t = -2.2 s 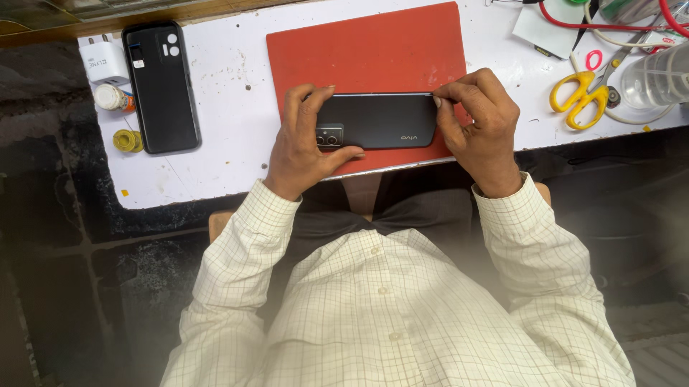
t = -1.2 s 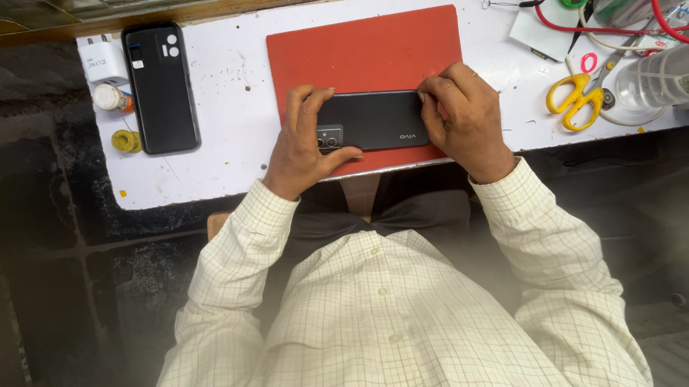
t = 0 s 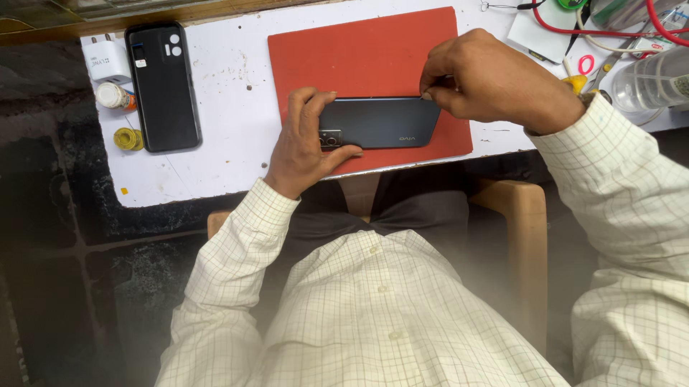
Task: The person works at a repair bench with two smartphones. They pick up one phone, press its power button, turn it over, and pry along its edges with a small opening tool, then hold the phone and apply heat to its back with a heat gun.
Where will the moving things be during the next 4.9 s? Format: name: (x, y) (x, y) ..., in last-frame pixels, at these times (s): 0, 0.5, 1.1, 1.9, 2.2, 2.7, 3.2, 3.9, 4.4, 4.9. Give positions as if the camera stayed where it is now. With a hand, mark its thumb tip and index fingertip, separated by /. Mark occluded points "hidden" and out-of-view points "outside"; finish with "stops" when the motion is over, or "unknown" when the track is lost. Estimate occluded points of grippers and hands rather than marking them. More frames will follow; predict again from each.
dark blue Vivo smartphone: (377, 123) (379, 122) (369, 116) (349, 112) stops
small thin opening tool: (422, 97) (426, 99) (459, 63) (488, 76) stops
left hand: (363, 156)/(331, 94) (362, 155)/(332, 91) (361, 153)/(320, 95) (325, 154)/(302, 93) stops
right hand: (440, 95)/(427, 89) (434, 97)/(432, 90) (458, 61)/(470, 55) outside outside outside outside outside outside outside

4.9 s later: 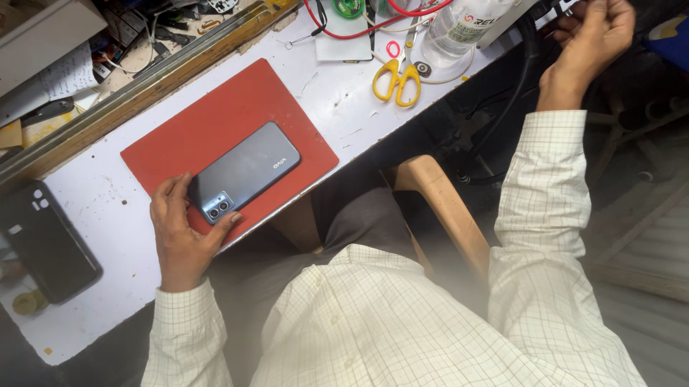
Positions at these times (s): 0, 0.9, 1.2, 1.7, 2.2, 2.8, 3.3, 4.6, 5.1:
dark blue Vivo smartphone: (243, 173) (254, 167) (259, 165) (262, 146) (260, 145) (262, 144) (259, 147) stops
black heat gun with hose: hidden hidden hidden (342, 221) (298, 227) (304, 211) (290, 215) (328, 183) (339, 172)
left hand: (242, 215)/(189, 176) (253, 211)/(194, 175) (258, 209)/(199, 177) (232, 173)/(213, 156) (222, 173)/(210, 149) (202, 157)/(219, 146) (169, 157)/(219, 145) (204, 170)/(214, 148) (200, 169)/(211, 150)

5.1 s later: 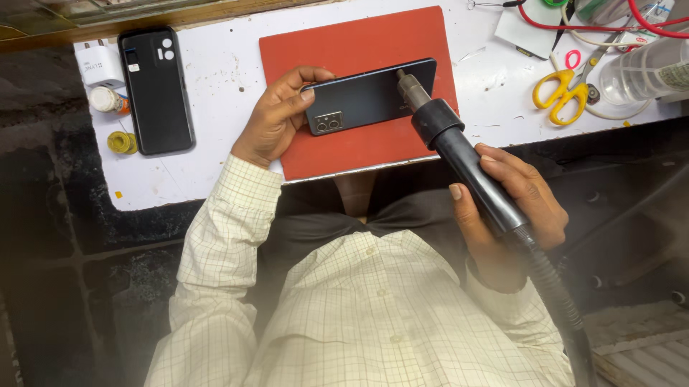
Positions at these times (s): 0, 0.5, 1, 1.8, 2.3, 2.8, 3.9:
black heat gun with hose: (466, 159) (491, 154) (491, 166) (469, 187) (427, 194) (400, 200) (389, 205)
left hand: (312, 92)/(326, 77) (309, 91)/(325, 77) (309, 90)/(325, 77) (308, 89)/(325, 76) (294, 74)/(328, 75) (290, 70)/(332, 75) (278, 53)/(336, 51)
right hand: (455, 180)/(484, 164) (479, 174)/(512, 155) (483, 181)/(513, 164) (460, 205)/(484, 185) (425, 214)/(444, 191) (396, 221)/(410, 195) (380, 218)/(394, 192)

